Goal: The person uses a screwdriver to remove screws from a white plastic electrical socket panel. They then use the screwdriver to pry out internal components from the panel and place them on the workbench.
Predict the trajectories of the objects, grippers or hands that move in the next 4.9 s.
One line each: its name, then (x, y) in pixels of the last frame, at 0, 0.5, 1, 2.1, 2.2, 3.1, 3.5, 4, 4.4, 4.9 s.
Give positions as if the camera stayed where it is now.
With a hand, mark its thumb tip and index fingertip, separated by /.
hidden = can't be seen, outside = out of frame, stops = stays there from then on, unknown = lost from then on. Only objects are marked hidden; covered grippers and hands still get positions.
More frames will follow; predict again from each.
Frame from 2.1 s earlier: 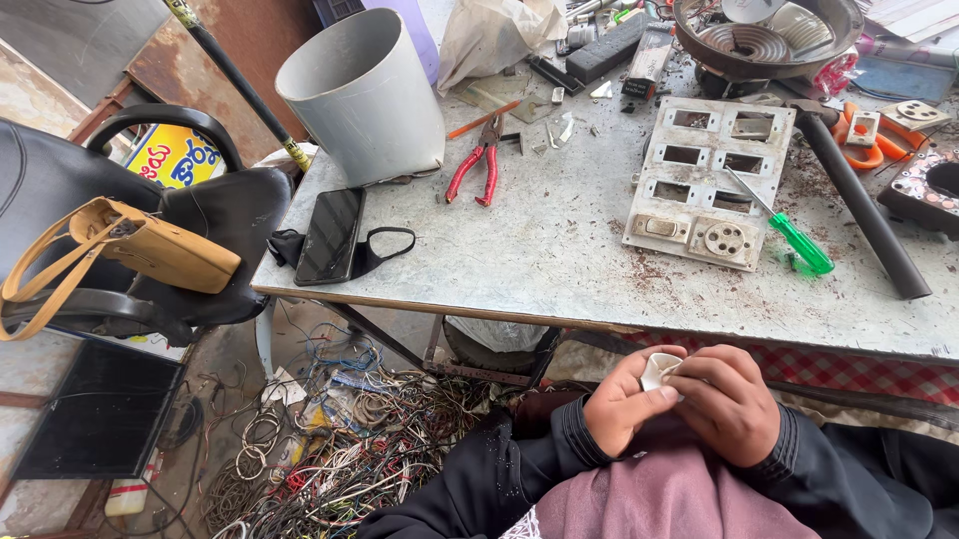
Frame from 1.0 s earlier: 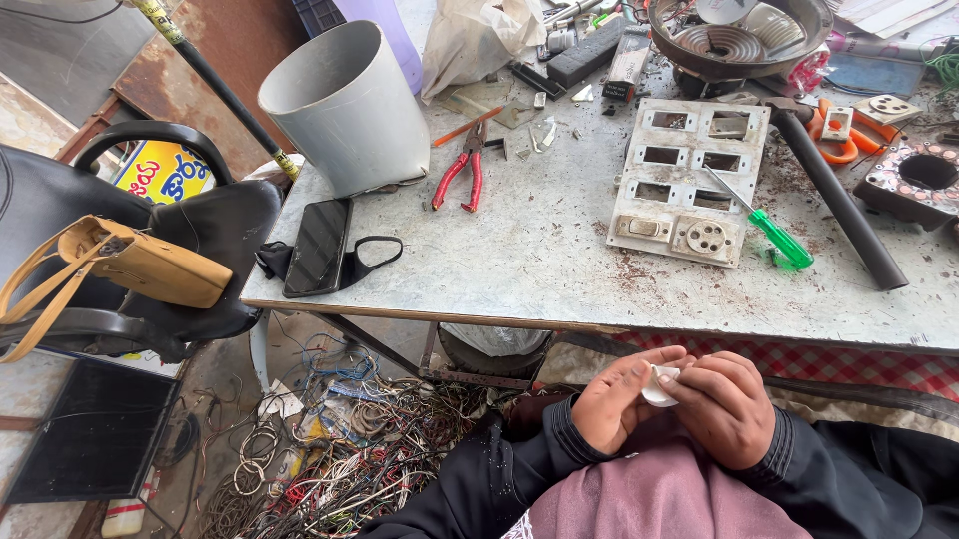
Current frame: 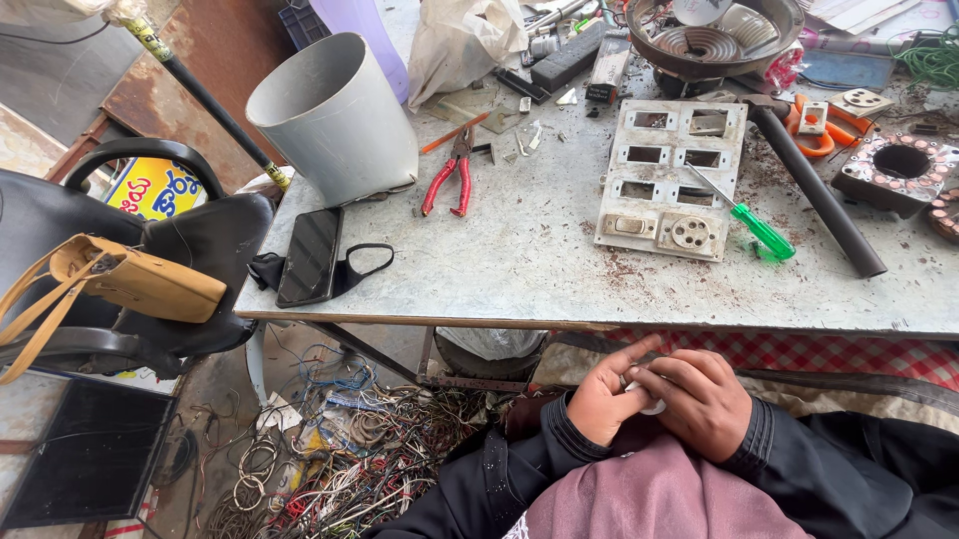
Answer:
small white plastic piece: (649, 398) (664, 395) (653, 397) (672, 394) hidden hidden hidden hidden hidden hidden
white plastic socket panel: (671, 177) (671, 177) (671, 177) (671, 177) (671, 177) (671, 177) (671, 177) (671, 177) (644, 89) (589, 122)
green-handled screwdriver: (743, 214) (743, 214) (743, 214) (743, 214) (743, 214) (743, 214) (743, 214) (723, 199) (704, 145) (697, 121)
left hand: (652, 388)/(656, 339) (647, 380)/(668, 380) (629, 388)/(651, 378) (629, 408)/(614, 358) (630, 406)/(614, 355) (418, 197)/(393, 157) (473, 137)/(431, 120) (605, 191)/(566, 170) (598, 138)/(600, 140) (610, 153)/(635, 174)
right hand: (655, 409)/(636, 369) (672, 393)/(658, 371) (668, 406)/(654, 376) (677, 389)/(662, 376) (704, 394)/(693, 383) (806, 502)/(760, 466) (842, 355)/(817, 321) (726, 220)/(722, 188) (697, 179)/(690, 157) (689, 156)/(677, 143)

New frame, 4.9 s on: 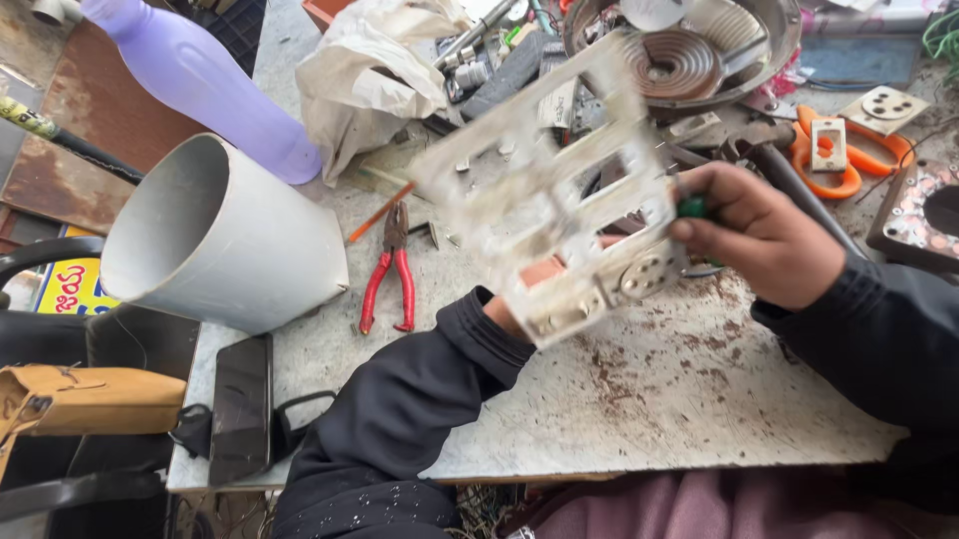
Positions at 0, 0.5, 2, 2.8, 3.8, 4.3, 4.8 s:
white plastic socket panel: (550, 195) (533, 281) (530, 289) (533, 296) (558, 302) (557, 302) (573, 296)
green-handled screwdriver: (689, 208) (661, 213) (678, 228) (685, 224) (692, 217) (691, 209) (704, 208)
left hand: (584, 230)/(623, 241) (560, 245)/(586, 246) (545, 211)/(557, 200) (552, 217)/(559, 201) (558, 220)/(560, 205) (560, 217)/(563, 203) (563, 224)/(568, 208)
right hand: (688, 231)/(671, 209) (653, 234)/(637, 198) (690, 250)/(664, 217) (696, 244)/(673, 208) (692, 238)/(681, 192) (701, 226)/(687, 189) (702, 228)/(696, 198)

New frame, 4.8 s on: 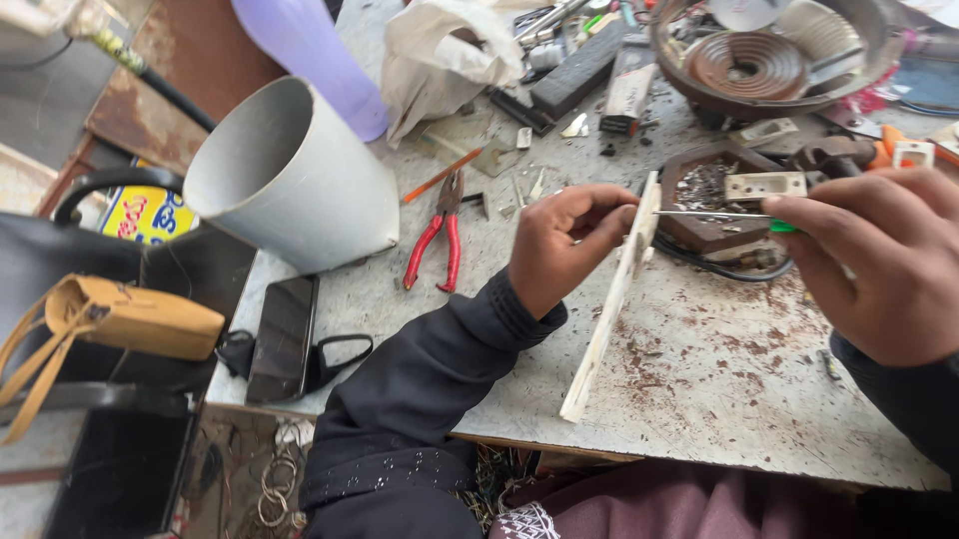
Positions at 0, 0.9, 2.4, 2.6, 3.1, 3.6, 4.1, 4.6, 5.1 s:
right hand: (775, 240)/(775, 208) (793, 233)/(787, 208) (772, 244)/(766, 215) (771, 250)/(758, 221) (797, 235)/(780, 188) (803, 236)/(780, 208) (795, 229)/(789, 195) (781, 238)/(776, 218) (788, 240)/(771, 207)

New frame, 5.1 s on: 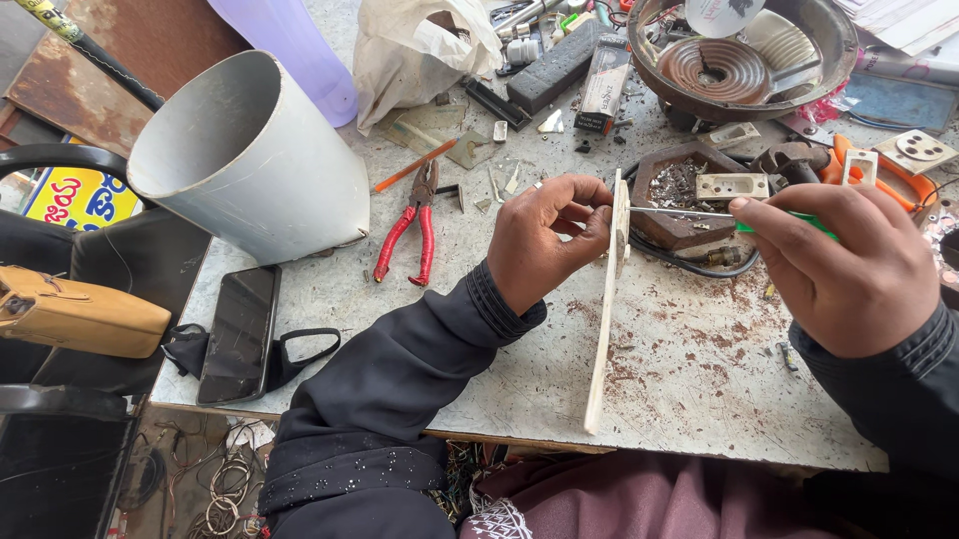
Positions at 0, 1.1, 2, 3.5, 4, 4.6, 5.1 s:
white plastic socket panel: (607, 296) (609, 299) (616, 298) (589, 301) (617, 305) (635, 330) (630, 332)
green-handled screwdriver: (743, 222) (745, 216) (758, 212) (751, 222) (743, 226) (728, 292) (721, 262)
left hand: (608, 217)/(609, 198) (615, 217)/(609, 197) (614, 219)/(619, 196) (609, 210)/(609, 197) (604, 206)/(604, 206) (645, 234)/(642, 221) (643, 243)/(648, 223)
right hand: (752, 236)/(740, 204) (758, 237)/(747, 201) (767, 227)/(761, 199) (752, 246)/(753, 202) (753, 250)/(748, 217) (680, 279)/(681, 223) (675, 259)/(677, 229)

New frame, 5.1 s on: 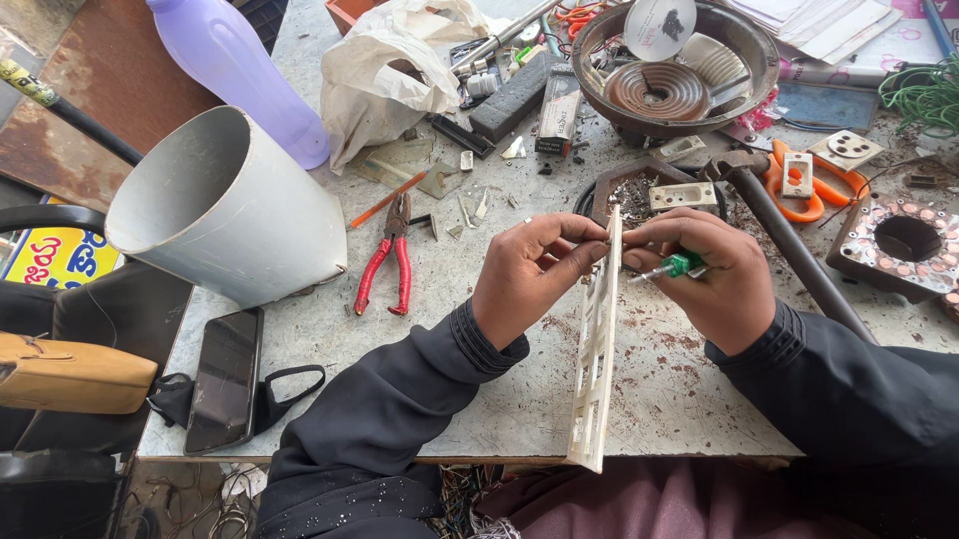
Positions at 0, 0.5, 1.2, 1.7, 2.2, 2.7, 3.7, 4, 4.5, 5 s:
white plastic socket panel: (598, 338) (595, 335) (593, 331) (542, 335) (539, 345) (563, 266) (525, 279) (512, 273) stops
green-handled screwdriver: (673, 265) (659, 267) (675, 264) (675, 208) (639, 263) (713, 205) (655, 224) (652, 241) stops
left hand: (600, 254)/(603, 235) (594, 255)/(600, 238) (574, 220)/(580, 223) (592, 209)/(597, 207) (592, 218)/(602, 194) (607, 266)/(625, 242) (535, 226)/(550, 218) (524, 217)/(535, 207) (534, 225)/(545, 211) (535, 225)/(544, 212)
right hand: (632, 266)/(630, 238) (622, 257)/(629, 237) (635, 249)/(638, 237) (673, 220)/(661, 174) (606, 285)/(599, 266) (664, 223)/(657, 211) (668, 239)/(658, 211) (667, 240)/(647, 234) stops

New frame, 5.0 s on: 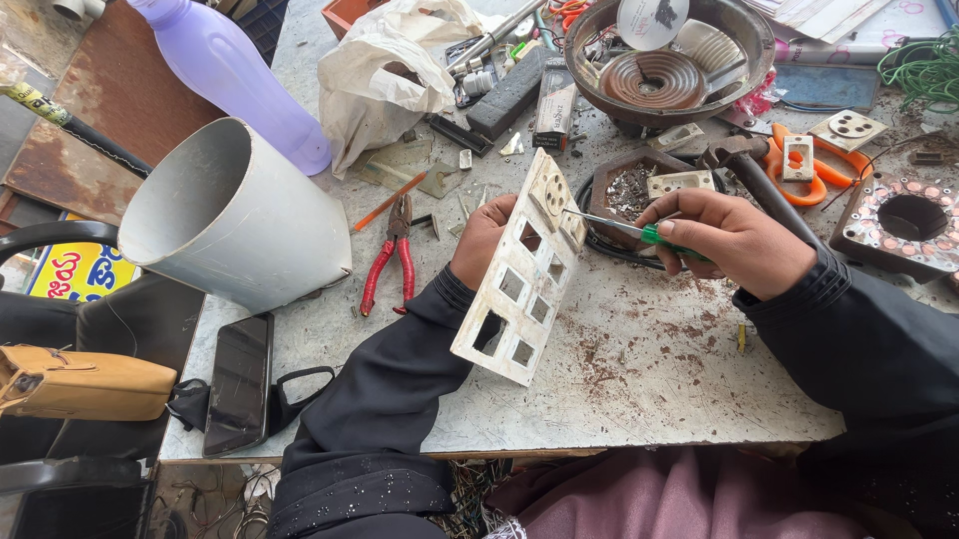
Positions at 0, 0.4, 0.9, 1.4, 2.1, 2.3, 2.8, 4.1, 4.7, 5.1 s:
right hand: (666, 225)/(642, 227) (665, 230)/(643, 228) (669, 230)/(647, 230) (664, 237)/(641, 224) (663, 237)/(650, 207) (657, 243)/(649, 210) (659, 243)/(655, 209) (644, 256)/(646, 219) (650, 258)/(636, 225) (644, 258)/(654, 226)

